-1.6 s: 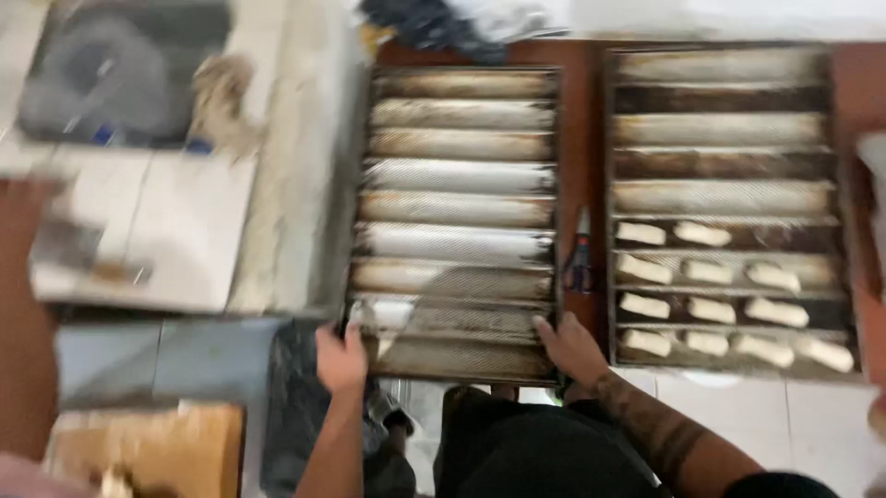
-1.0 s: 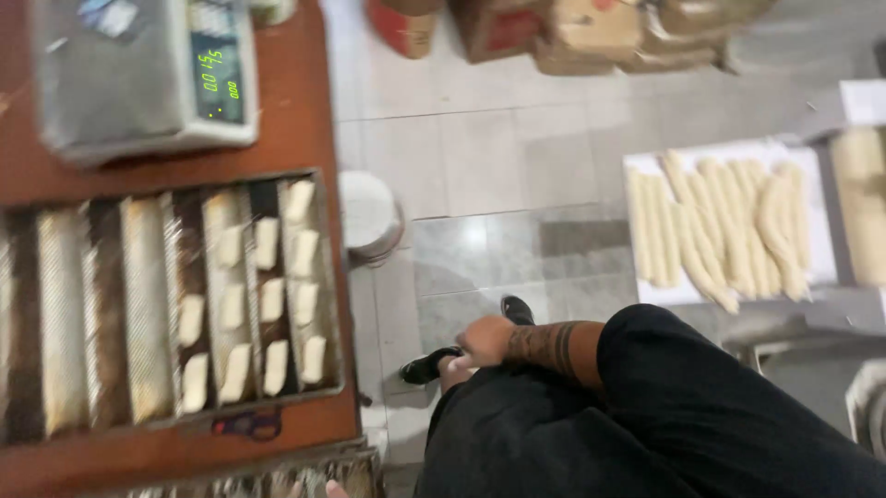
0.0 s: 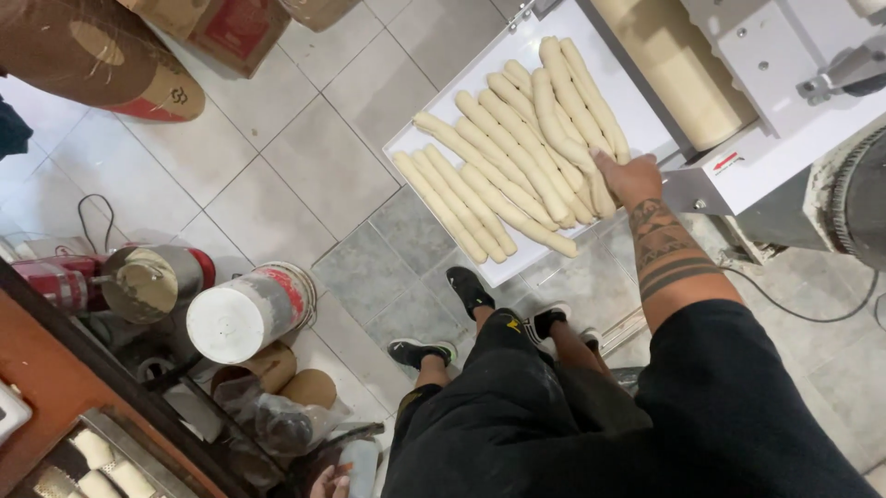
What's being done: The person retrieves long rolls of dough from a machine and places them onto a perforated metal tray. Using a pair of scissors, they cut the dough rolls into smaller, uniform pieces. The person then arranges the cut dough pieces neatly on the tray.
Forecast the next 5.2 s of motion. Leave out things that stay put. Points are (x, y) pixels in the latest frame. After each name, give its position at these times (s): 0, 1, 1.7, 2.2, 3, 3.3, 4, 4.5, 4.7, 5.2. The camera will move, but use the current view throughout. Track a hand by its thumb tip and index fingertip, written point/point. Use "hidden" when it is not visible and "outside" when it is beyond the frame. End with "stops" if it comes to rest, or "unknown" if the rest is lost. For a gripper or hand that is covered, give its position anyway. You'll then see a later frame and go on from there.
bunch of long dough rolls: (556, 138) (540, 143) (544, 141) (463, 209) outside outside outside stops
left hand: (344, 475)/(332, 466) (391, 427)/(379, 412) (560, 206)/(525, 186) (430, 268)/(391, 212) outside outside outside outside outside outside
right hand: (591, 150)/(650, 161) (582, 176)/(576, 171) (587, 181)/(563, 169) (573, 123)/(533, 149) outside outside outside outside outside outside

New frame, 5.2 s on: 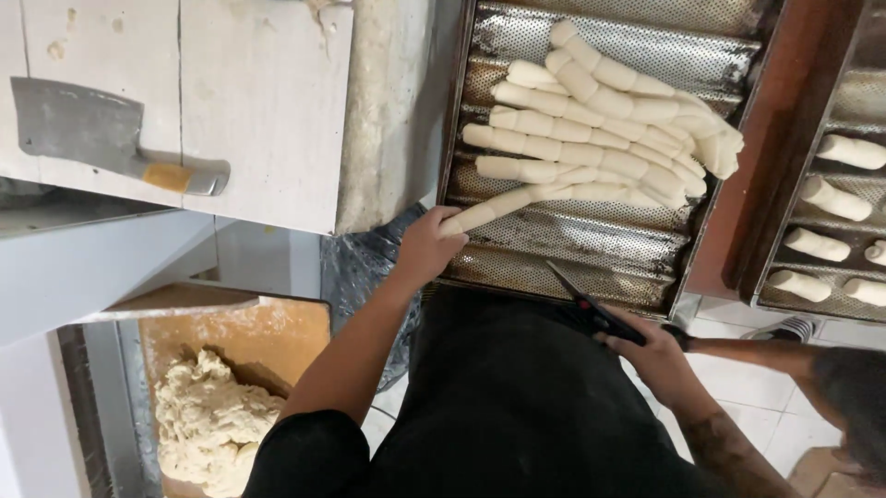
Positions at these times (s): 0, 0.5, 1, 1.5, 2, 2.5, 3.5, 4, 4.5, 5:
blue-handled scissors: (588, 307) (519, 269) (516, 262) (550, 249) (563, 256) (608, 269) (549, 252) (543, 235) (578, 233) (604, 244)
left hand: (465, 235)/(459, 211) (466, 234)/(455, 212) (467, 242)/(461, 223) (507, 223)/(504, 204) (493, 247)/(492, 213) (573, 219)/(562, 208) (504, 201)/(499, 181) (485, 207)/(484, 185) (549, 199)/(551, 178) (555, 218)/(541, 184)
right hand: (611, 339)/(602, 307) (543, 297)/(524, 305) (518, 285)/(521, 287) (557, 263)/(549, 277) (571, 285)/(568, 280) (627, 287)/(606, 282) (572, 267)/(546, 264) (547, 260)/(553, 266) (589, 252)/(574, 244) (604, 272)/(612, 265)

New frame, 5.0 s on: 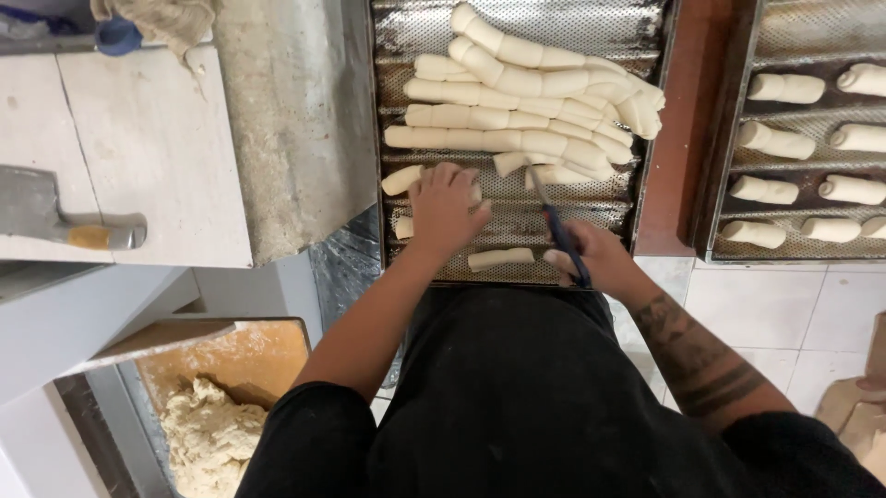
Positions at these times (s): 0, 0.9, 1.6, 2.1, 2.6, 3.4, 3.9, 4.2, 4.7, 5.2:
blue-handled scissors: (552, 221) (572, 243) (539, 228) (454, 202) (499, 211) (542, 218) (547, 201) (542, 194) (472, 168) (523, 183)
left hand: (491, 206)/(474, 173) (516, 186)/(504, 161) (404, 154)/(396, 125) (412, 189)/(408, 174) (446, 165)/(442, 141) (500, 155)/(507, 134) (496, 197)/(503, 176) (445, 136)/(439, 119) (441, 155)/(437, 138) (476, 140)/(479, 114)
right hand: (541, 254)/(551, 245) (581, 265)/(561, 265) (531, 260)/(524, 253) (459, 209)/(446, 233) (491, 234)/(493, 246) (531, 241)/(526, 238) (537, 229)/(546, 236) (529, 227)/(531, 226) (466, 187)/(468, 201) (519, 196)/(507, 207)

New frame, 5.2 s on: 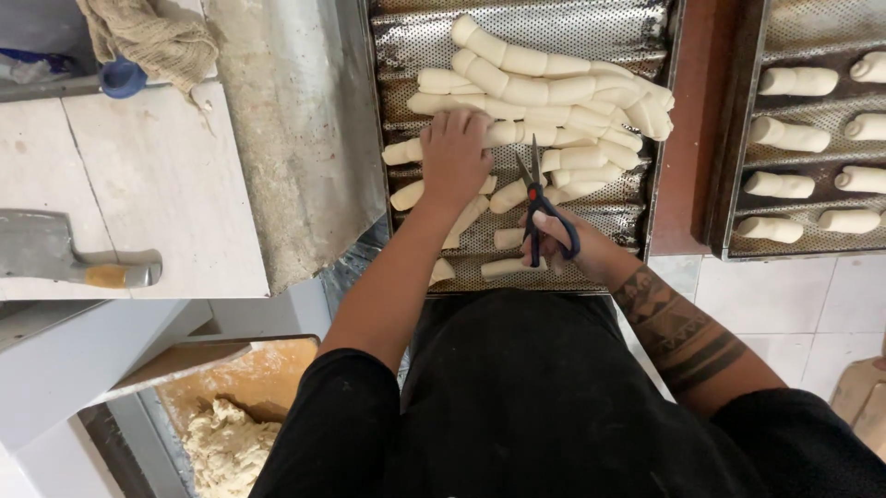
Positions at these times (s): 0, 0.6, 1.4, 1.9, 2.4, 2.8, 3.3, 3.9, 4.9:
blue-handled scissors: (536, 199) (564, 205) (580, 213) (589, 217) (529, 180) (523, 150) (577, 177) (597, 155) (624, 172)
left hand: (484, 155)/(486, 130) (513, 155)/(519, 135) (559, 146)/(550, 133) (520, 155)/(517, 140) (481, 120)/(475, 98) (481, 127)/(470, 101) (527, 114)/(533, 86) (544, 136)/(520, 115) (573, 166)/(566, 147)
right hand: (533, 214)/(520, 222) (546, 234)/(547, 240) (601, 237)/(548, 230) (576, 247)/(571, 247) (532, 199)/(506, 205) (521, 174)/(512, 191) (576, 202)/(553, 201) (583, 184)/(583, 193) (612, 201)/(603, 210)

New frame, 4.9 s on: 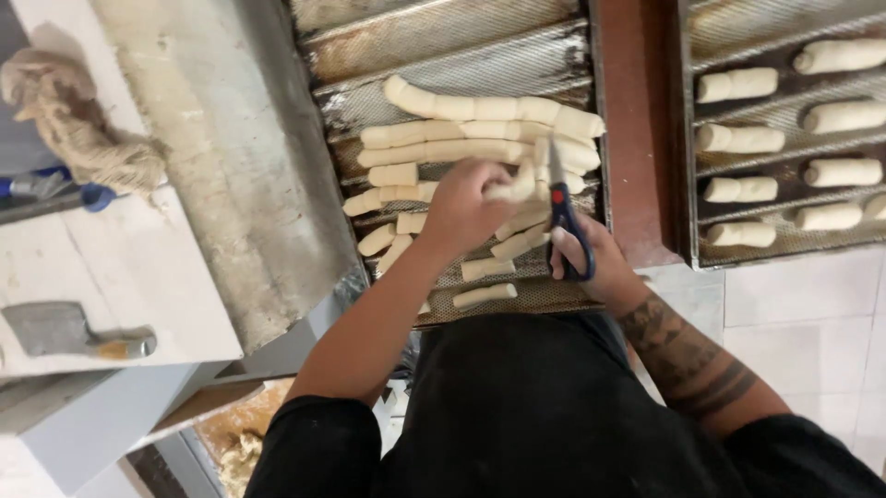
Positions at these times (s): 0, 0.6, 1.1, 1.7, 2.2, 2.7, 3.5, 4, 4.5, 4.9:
blue-handled scissors: (561, 203) (454, 183) (453, 152) (486, 158) (521, 178) (549, 141) (440, 220) (429, 216) (421, 194) (476, 216)
left hand: (509, 204)/(503, 184) (406, 120)/(406, 103) (380, 105)/(383, 97) (460, 95)/(469, 80) (486, 101)/(500, 75) (522, 103)/(531, 89) (389, 171)/(372, 159) (380, 154)/(379, 143) (397, 172)/(394, 148) (431, 168)/(422, 139)
right hand: (551, 233)/(547, 241) (459, 201)/(438, 207) (441, 178)/(446, 189) (492, 169)/(463, 189) (511, 202)/(500, 205) (551, 155)/(520, 171) (439, 249)/(433, 239) (437, 231)/(432, 259) (417, 217)/(418, 247) (473, 237)/(467, 240)

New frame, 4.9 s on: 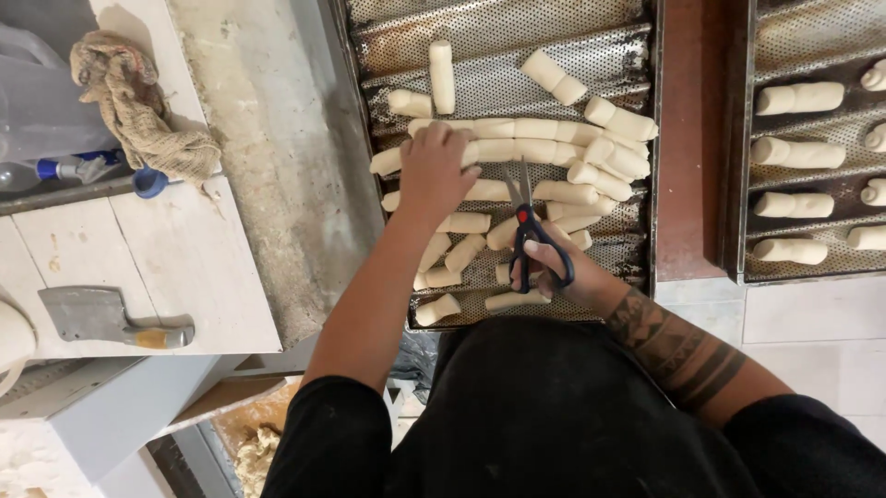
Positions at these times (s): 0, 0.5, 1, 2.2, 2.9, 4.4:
blue-handled scissors: (526, 220) (529, 198) (576, 233) (511, 201) (483, 179) (568, 198)
left hand: (475, 169)/(468, 140) (468, 179)/(468, 156) (534, 171)/(527, 154) (432, 150)/(422, 124) (429, 149)/(421, 132) (537, 148)/(542, 125)
right hand: (523, 241)/(513, 244) (521, 220)/(520, 231) (578, 250)/(553, 254) (504, 226)/(490, 226) (476, 203)/(475, 218) (565, 202)/(534, 226)

